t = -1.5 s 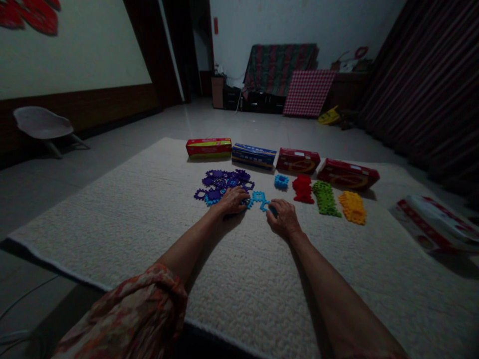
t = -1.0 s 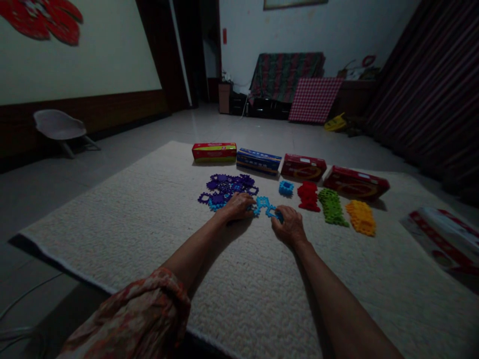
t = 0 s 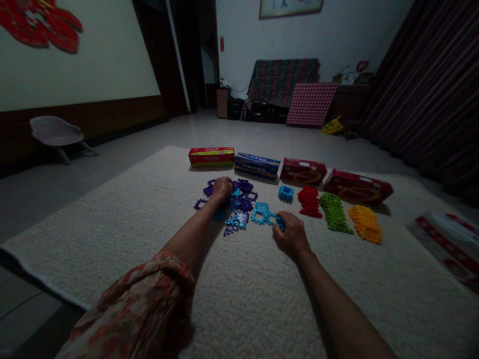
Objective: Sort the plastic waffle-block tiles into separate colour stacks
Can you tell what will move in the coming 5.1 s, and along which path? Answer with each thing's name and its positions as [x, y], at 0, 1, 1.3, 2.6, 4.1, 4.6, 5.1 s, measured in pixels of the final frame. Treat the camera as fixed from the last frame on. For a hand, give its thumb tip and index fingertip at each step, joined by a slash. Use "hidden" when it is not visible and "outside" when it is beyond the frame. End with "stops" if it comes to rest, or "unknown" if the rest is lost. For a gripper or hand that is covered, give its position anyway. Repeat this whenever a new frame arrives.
left hand: [228, 184]/[231, 184] [236, 196]/[237, 190] [236, 195]/[237, 186] [230, 198]/[234, 191] [235, 207]/[237, 208] unknown

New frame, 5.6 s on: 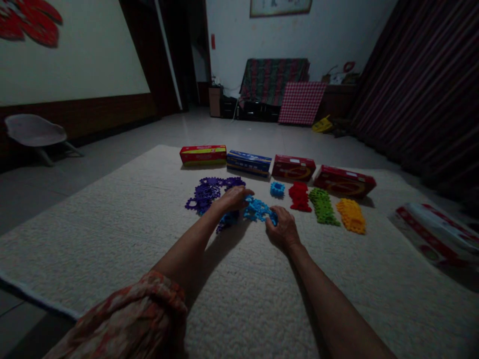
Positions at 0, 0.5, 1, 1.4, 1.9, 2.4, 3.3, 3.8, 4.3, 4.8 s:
light blue solid tile: hidden [210, 212] [210, 212] [210, 212] [213, 212] [259, 211] hidden hidden hidden hidden
left hand: [243, 202]/[251, 194] [249, 211]/[259, 207] [208, 213]/[217, 206] [196, 209]/[208, 202] [205, 216]/[216, 211] [247, 210]/[257, 199] [249, 216]/[255, 207] [207, 212]/[217, 205] unknown

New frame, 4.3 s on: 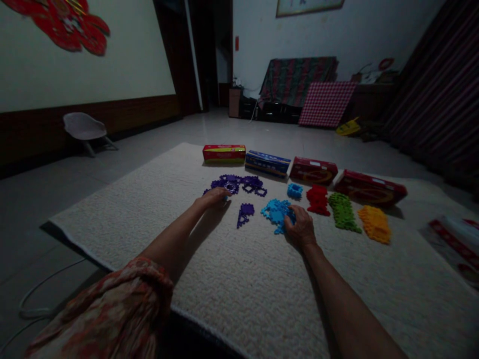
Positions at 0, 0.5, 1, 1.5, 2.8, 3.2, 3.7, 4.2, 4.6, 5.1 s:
right hand: [287, 216]/[286, 208] [287, 216]/[287, 207] [289, 214]/[288, 206] [288, 214]/[288, 206] [301, 212]/[300, 205] [294, 209]/[292, 203] [293, 212]/[288, 206] [296, 199]/[289, 184] [296, 199]/[289, 183] [298, 195]/[291, 180]

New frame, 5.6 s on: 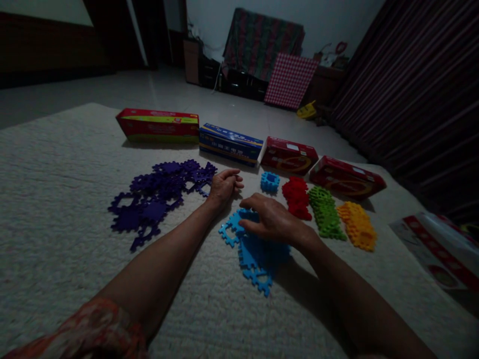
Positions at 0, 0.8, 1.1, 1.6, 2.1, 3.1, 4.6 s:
light blue waffle tile: [242, 219] [269, 185] [267, 187] [269, 187] [268, 186] [270, 189] hidden
right hand: [243, 220]/[241, 209] [268, 194]/[262, 173] [268, 195]/[261, 178] [268, 193]/[263, 177] [268, 194]/[263, 177] [247, 219]/[246, 213] [255, 217]/[240, 206]

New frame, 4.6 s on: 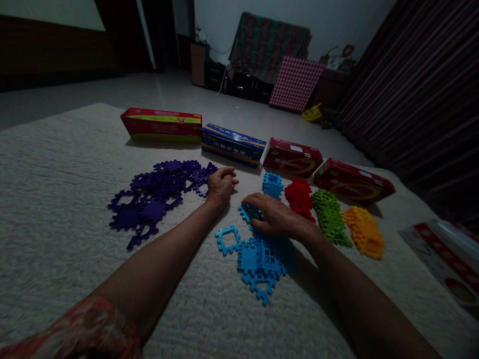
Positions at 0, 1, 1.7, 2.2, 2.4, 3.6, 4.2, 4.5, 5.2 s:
light blue open frame tile: hidden [260, 225] [260, 225] [254, 230] [258, 221] [273, 196] [272, 196] hidden hidden
light blue cut-out tile: [251, 211] [272, 191] [271, 195] hidden hidden hidden hidden hidden hidden
right hand: [255, 220]/[241, 207] [271, 199]/[270, 186] [272, 219]/[266, 215] [261, 228]/[264, 229] [265, 217]/[271, 220] [274, 205]/[273, 187] [273, 206]/[271, 187] [262, 214]/[254, 206] [235, 252]/[222, 237]

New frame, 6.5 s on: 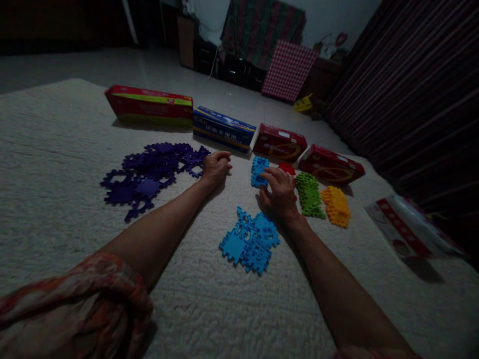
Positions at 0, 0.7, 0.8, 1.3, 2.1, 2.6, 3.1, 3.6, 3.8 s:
light blue window tile: [256, 256] [256, 245] [252, 241] [241, 212] [255, 208] [263, 204] [264, 196] [261, 183] [261, 183]
left hand: [228, 162]/[230, 155] [244, 191]/[249, 183] [242, 188]/[247, 181] [223, 170]/[226, 162] stops
right hand: [263, 187]/[258, 175] [250, 265]/[254, 218] [246, 262]/[247, 218] [231, 228]/[234, 192] [261, 217]/[256, 220] [270, 212]/[269, 198] [265, 203]/[262, 185] [262, 190]/[262, 172] [262, 190]/[263, 173]

